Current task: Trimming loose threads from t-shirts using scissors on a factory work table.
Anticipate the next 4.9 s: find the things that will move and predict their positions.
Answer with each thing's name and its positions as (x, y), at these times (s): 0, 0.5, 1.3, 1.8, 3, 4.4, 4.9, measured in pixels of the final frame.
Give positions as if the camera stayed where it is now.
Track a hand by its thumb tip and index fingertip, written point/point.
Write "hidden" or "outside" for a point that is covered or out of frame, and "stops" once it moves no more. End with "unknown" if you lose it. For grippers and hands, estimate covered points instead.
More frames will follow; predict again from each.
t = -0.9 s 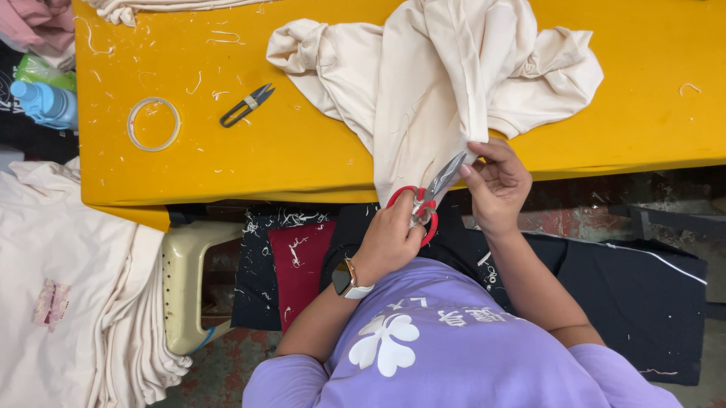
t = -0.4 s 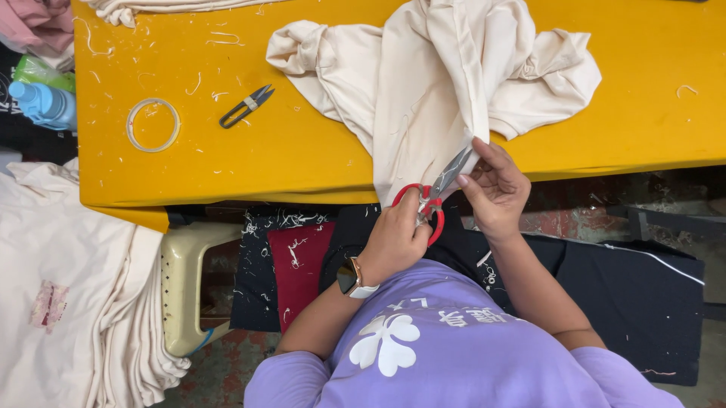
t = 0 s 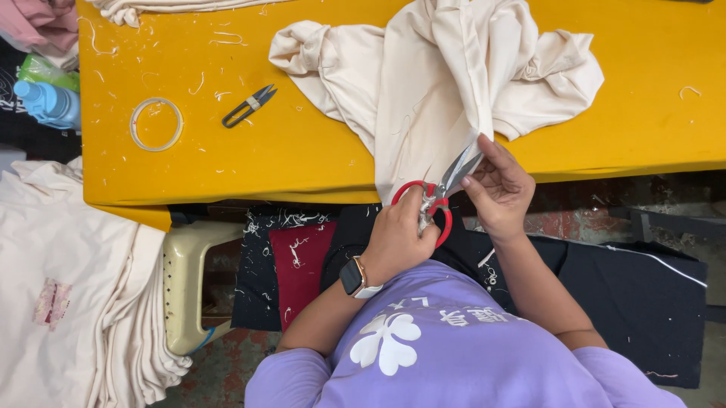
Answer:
red-handled scissors: (438, 193) (437, 197) (443, 195) (444, 195) (444, 200) (451, 193) (452, 194)
left hand: (428, 226)/(427, 200) (426, 228)/(426, 205) (434, 228)/(434, 200) (432, 228)/(432, 204) (430, 232)/(433, 209) (437, 225)/(440, 201) (440, 229)/(442, 200)
right hand: (463, 177)/(486, 139) (469, 175)/(490, 143) (467, 183)/(491, 143) (470, 181)/(495, 143) (477, 181)/(498, 150) (477, 181)/(512, 140) (476, 181)/(507, 141)

